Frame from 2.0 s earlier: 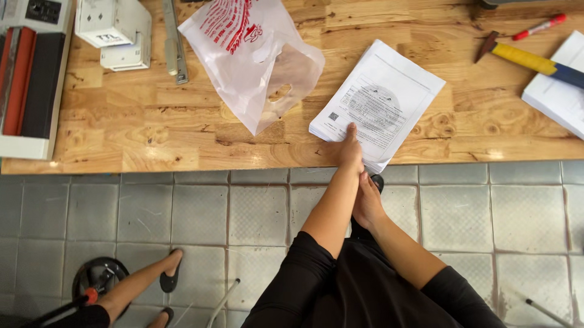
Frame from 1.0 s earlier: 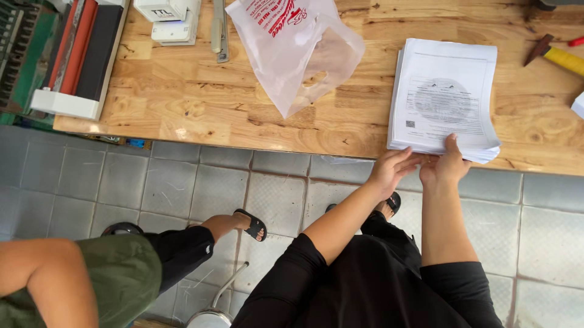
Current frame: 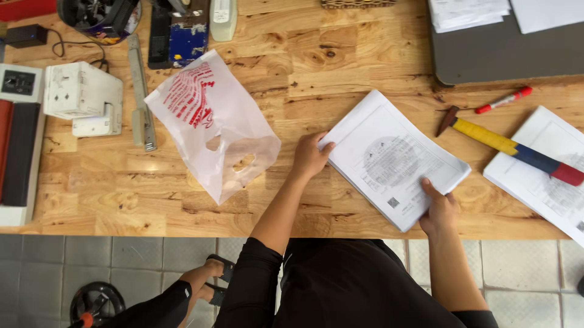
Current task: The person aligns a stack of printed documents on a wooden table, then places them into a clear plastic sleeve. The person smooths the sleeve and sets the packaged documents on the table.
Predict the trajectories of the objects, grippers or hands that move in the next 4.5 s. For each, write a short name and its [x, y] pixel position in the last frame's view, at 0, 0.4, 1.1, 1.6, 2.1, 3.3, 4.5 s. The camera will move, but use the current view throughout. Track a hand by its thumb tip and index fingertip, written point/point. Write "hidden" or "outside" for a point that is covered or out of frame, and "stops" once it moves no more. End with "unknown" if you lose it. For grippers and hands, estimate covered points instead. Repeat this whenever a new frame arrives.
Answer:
thick stack of printed documents: [393, 159] [369, 161] [334, 157] [335, 167] [343, 170] [398, 207] [361, 192]
left hand: [333, 144]/[326, 134] [316, 176]/[303, 158] [277, 193]/[263, 177] [290, 202]/[265, 174] [305, 205]/[276, 177] [365, 229]/[372, 215] [331, 172]/[326, 158]
right hand: [423, 184]/[432, 175] [390, 166]/[405, 146] [372, 161]/[373, 149] [374, 171]/[378, 150] [379, 174]/[386, 149] [433, 180]/[446, 162] [397, 183]/[404, 183]

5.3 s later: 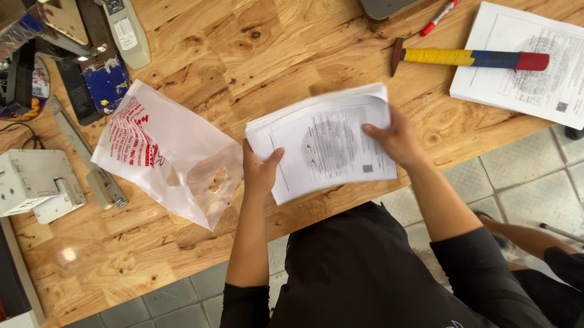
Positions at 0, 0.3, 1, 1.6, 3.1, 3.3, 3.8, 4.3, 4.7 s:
thick stack of printed documents: [321, 144] [332, 125] [338, 117] [317, 145] [332, 182] [307, 208] [262, 206] [256, 199] [239, 194]
translucent plastic bag with red print: [169, 152] [169, 152] [169, 152] [169, 152] [169, 152] [156, 155] [151, 149] [158, 148] [172, 159]
left hand: [281, 150]/[262, 134] [288, 159]/[263, 137] [279, 147]/[252, 124] [284, 153]/[271, 137] [191, 212]/[145, 222] [175, 212]/[147, 208] [160, 228]/[146, 217] [169, 226]/[165, 224] [202, 223]/[198, 224]
right hand: [366, 128]/[370, 111] [372, 135]/[374, 117] [373, 121]/[377, 104] [350, 132]/[354, 121] [373, 183]/[365, 172] [346, 205]/[340, 195] [300, 214]/[296, 201] [290, 215]/[290, 200] [273, 208]/[274, 195]

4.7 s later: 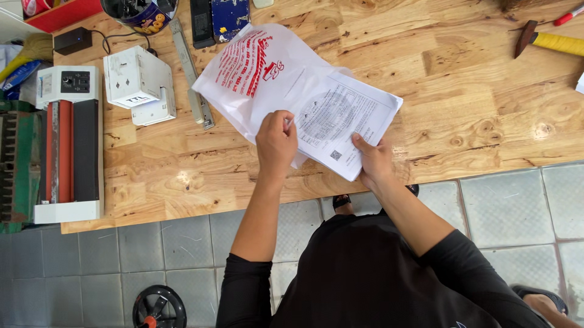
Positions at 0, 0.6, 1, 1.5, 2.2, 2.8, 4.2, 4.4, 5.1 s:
thick stack of printed documents: [324, 117] [320, 112] [332, 98] [333, 89] [326, 88] hidden hidden hidden hidden
translucent plastic bag with red print: [265, 84] [293, 103] [324, 90] [329, 84] [322, 88] [322, 89] [308, 89] stops
left hand: [291, 122]/[290, 118] [347, 132]/[343, 130] [370, 147]/[368, 142] [332, 132]/[329, 131] [335, 135]/[329, 138] [359, 135]/[353, 131] [454, 1]/outside outside outside
right hand: [354, 136]/[354, 128] [346, 132]/[346, 125] [354, 124]/[348, 119] [352, 108]/[357, 93] [347, 119]/[350, 114] [510, 127]/[511, 120] [522, 124]/[515, 122] [525, 120]/[522, 120] [520, 132]/[517, 130]

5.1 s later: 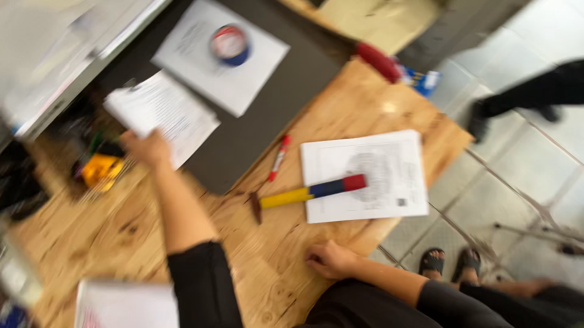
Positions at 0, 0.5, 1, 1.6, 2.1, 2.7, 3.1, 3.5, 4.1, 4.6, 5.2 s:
translucent plastic bag with red print: [126, 306] [126, 306] [126, 306] [126, 306] outside outside [146, 322] outside outside stops
clipped bundle of small forms: [164, 115] [230, 235] outside outside outside outside outside outside outside outside outside
left hand: [155, 131]/[135, 131] [215, 242]/[192, 226] [246, 319]/[231, 298] outside outside outside outside outside outside outside outside
right hand: [311, 264]/[309, 261] [311, 284]/[326, 248] [301, 320]/[306, 303] [314, 325]/[319, 309] outside outside outside outside outside outside outside

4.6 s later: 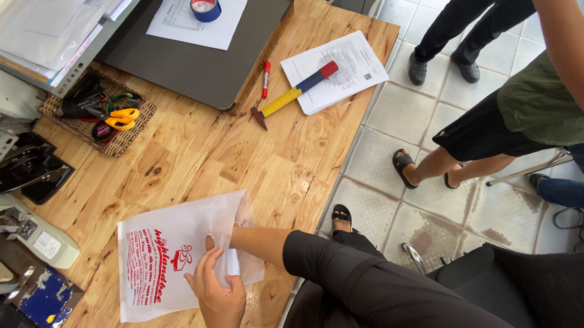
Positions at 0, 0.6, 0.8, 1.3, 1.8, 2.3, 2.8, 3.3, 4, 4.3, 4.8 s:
translucent plastic bag with red print: [189, 255] [187, 256] [187, 256] [188, 257] [185, 253] [180, 255] [175, 257] [187, 243] [211, 149] stops
hammer with yellow, blue and red handle: [297, 90] [297, 90] [297, 90] [297, 90] [297, 90] [297, 90] [297, 90] [297, 90] [297, 90] [292, 93] [225, 88]
left hand: [230, 277]/[219, 250] [229, 275]/[216, 253] [232, 272]/[218, 255] [231, 271]/[220, 256] [231, 266]/[216, 257] [224, 267]/[210, 259] [232, 254]/[214, 238] [244, 211]/[230, 203] [289, 101]/[286, 86] [291, 99]/[290, 86] [236, 92]/[219, 83]
right hand: [189, 235]/[185, 233] [190, 236]/[187, 234] [191, 236]/[188, 234] [194, 239]/[191, 237] [198, 244]/[197, 243] [209, 255]/[207, 252] [294, 212]/[292, 209] [303, 208]/[301, 208] [387, 94]/[387, 95] [373, 74]/[374, 81] [365, 62]/[362, 75]

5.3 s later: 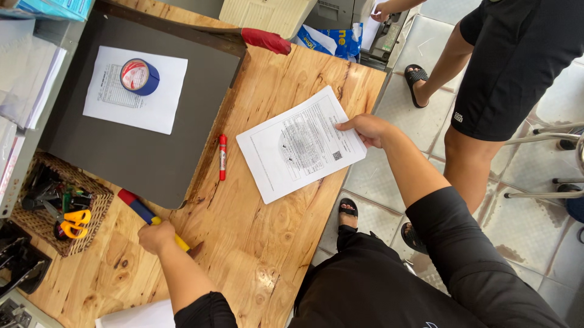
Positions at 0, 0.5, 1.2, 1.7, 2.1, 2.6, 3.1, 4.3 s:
hammer with yellow, blue and red handle: [157, 221] [148, 220] [155, 236] stops
thick stack of printed documents: [301, 144] [301, 141] [301, 203] [277, 232] [270, 248] [271, 245] [267, 236] [264, 243]
left hand: [166, 219]/[157, 227] [156, 215]/[139, 223] [258, 214]/[257, 200] [246, 276]/[229, 268] [249, 291]/[220, 279] [249, 289]/[214, 283] [243, 282]/[222, 277] [249, 283]/[233, 275]
right hand: [338, 127]/[338, 132] [336, 137]/[339, 129] [342, 204]/[337, 194] [313, 220]/[306, 209] [307, 224]/[298, 201] [302, 227]/[295, 196] [300, 219]/[294, 200] [297, 227]/[296, 191]

